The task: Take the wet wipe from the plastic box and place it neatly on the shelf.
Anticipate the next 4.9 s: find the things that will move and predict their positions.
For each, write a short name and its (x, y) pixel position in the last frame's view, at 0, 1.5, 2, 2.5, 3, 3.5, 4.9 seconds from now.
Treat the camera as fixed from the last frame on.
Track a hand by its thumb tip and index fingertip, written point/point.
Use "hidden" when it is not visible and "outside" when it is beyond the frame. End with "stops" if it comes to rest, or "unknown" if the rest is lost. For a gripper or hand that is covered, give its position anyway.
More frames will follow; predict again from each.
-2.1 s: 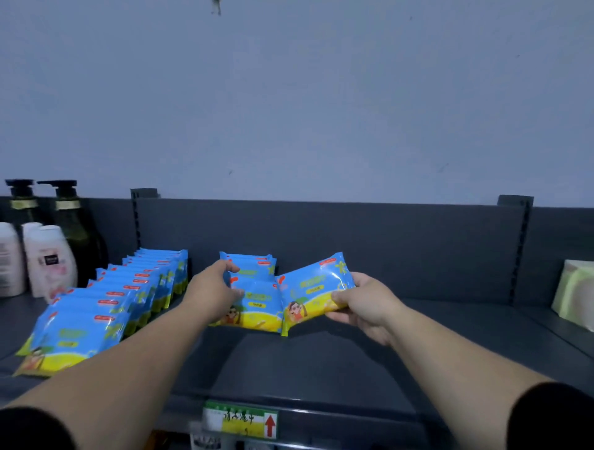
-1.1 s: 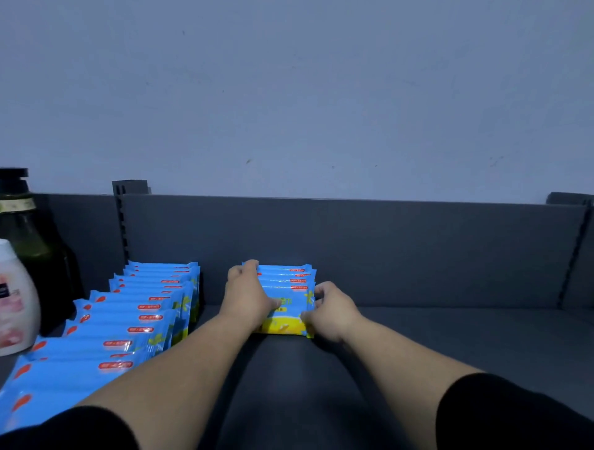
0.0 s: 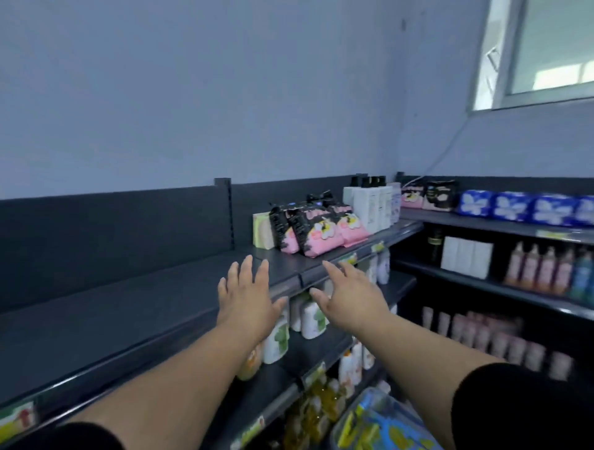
blue and yellow wet wipe pack: hidden (391, 429) (386, 446) (373, 435) (376, 427) (387, 387) outside
blue and yellow wet wipe pack: hidden (401, 430) (401, 430) (394, 433) (403, 432) (417, 388) (54, 288)
left hand: (286, 288)/(262, 252) (385, 430)/(375, 408) outside (367, 421)/(364, 422) (364, 417)/(369, 400) (373, 382)/(364, 364) outside
right hand: (310, 284)/(326, 256) (423, 439)/(430, 429) (398, 441)/(397, 436) (393, 448)/(393, 437) (413, 435)/(410, 416) (435, 402)/(426, 381) (112, 284)/(88, 265)

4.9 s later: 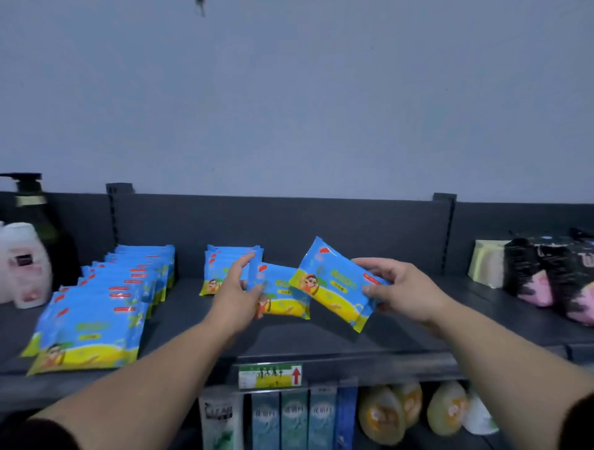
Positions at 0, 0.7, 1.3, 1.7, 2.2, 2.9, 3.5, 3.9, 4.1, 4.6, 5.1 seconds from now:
blue and yellow wet wipe pack: (281, 291) (212, 270) (234, 261) (237, 261) hidden hidden hidden hidden hidden hidden hidden
blue and yellow wet wipe pack: (336, 283) (242, 279) (238, 279) (239, 277) (239, 276) (251, 285) hidden hidden hidden hidden hidden
left hand: (263, 281)/(257, 254) (209, 260)/(191, 256) (241, 290)/(213, 253) (245, 291)/(214, 250) (244, 291)/(226, 251) (439, 314)/(414, 269) outside outside outside outside outside
right hand: (364, 290)/(351, 267) (261, 277)/(247, 263) (251, 286)/(250, 253) (255, 285)/(256, 252) (262, 291)/(267, 254) (462, 332)/(476, 294) outside outside outside outside outside

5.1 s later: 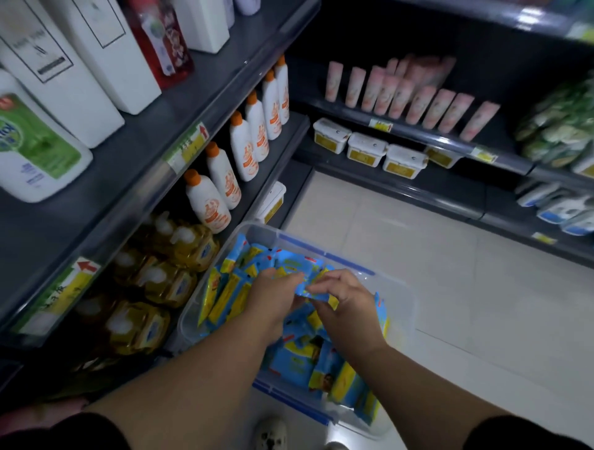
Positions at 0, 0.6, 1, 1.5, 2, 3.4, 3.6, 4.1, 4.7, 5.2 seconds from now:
blue and yellow wet wipe pack: (311, 289) (273, 292) (261, 293) (117, 270) hidden hidden hidden hidden hidden hidden
blue and yellow wet wipe pack: (321, 290) (317, 297) (334, 268) hidden hidden hidden hidden hidden hidden hidden
left hand: (302, 267)/(285, 266) (263, 295)/(256, 274) (251, 294)/(244, 268) (151, 341)/(91, 223) unknown
right hand: (318, 301)/(307, 287) (323, 303)/(340, 275) (347, 278)/(342, 271) unknown

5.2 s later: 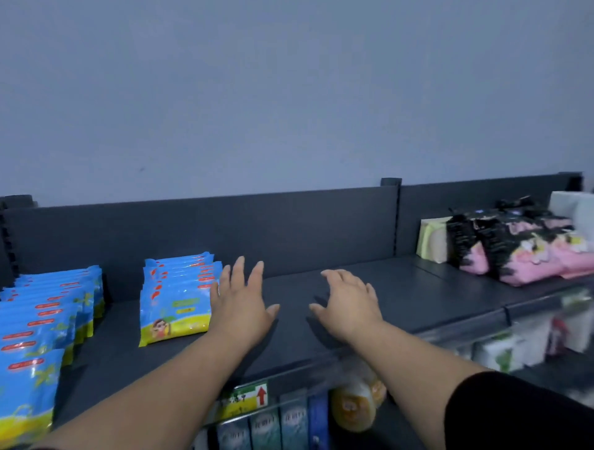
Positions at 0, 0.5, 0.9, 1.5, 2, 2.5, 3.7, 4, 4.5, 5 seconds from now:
blue and yellow wet wipe pack: hidden hidden outside outside outside outside outside outside (544, 415) (316, 344)
blue and yellow wet wipe pack: hidden hidden hidden outside hidden hidden outside outside outside (428, 427)
left hand: (278, 297)/(257, 255) (546, 345)/(515, 290) outside outside outside outside outside outside (549, 369)/(537, 358) (303, 359)/(298, 357)
right hand: (309, 297)/(323, 264) (574, 347)/(584, 312) outside outside outside outside outside outside (592, 391)/outside (370, 324)/(383, 327)

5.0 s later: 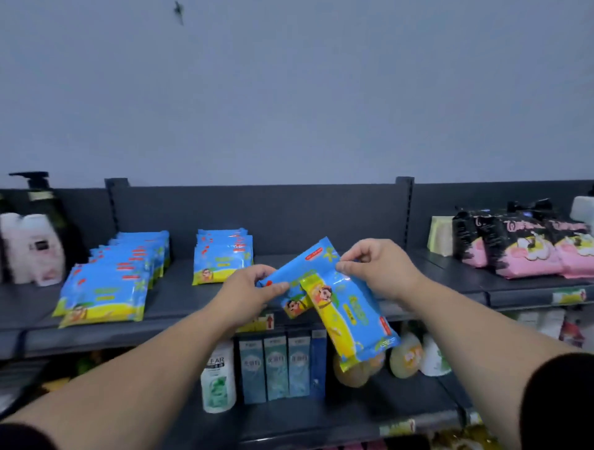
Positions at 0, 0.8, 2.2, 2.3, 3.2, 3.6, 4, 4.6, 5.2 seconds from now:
blue and yellow wet wipe pack: (299, 276) (224, 268) (211, 248) (208, 248) hidden hidden hidden hidden hidden
blue and yellow wet wipe pack: (351, 317) (267, 255) (210, 265) (208, 266) (210, 275) hidden hidden hidden hidden
left hand: (289, 284)/(287, 284) (212, 255)/(206, 245) (216, 281)/(199, 239) (214, 286)/(201, 246) (359, 305)/(345, 262) outside/(593, 377) outside outside outside
right hand: (336, 268)/(342, 268) (244, 239)/(248, 238) (226, 287)/(230, 243) (225, 288)/(228, 244) (375, 308)/(395, 269) outside outside outside outside

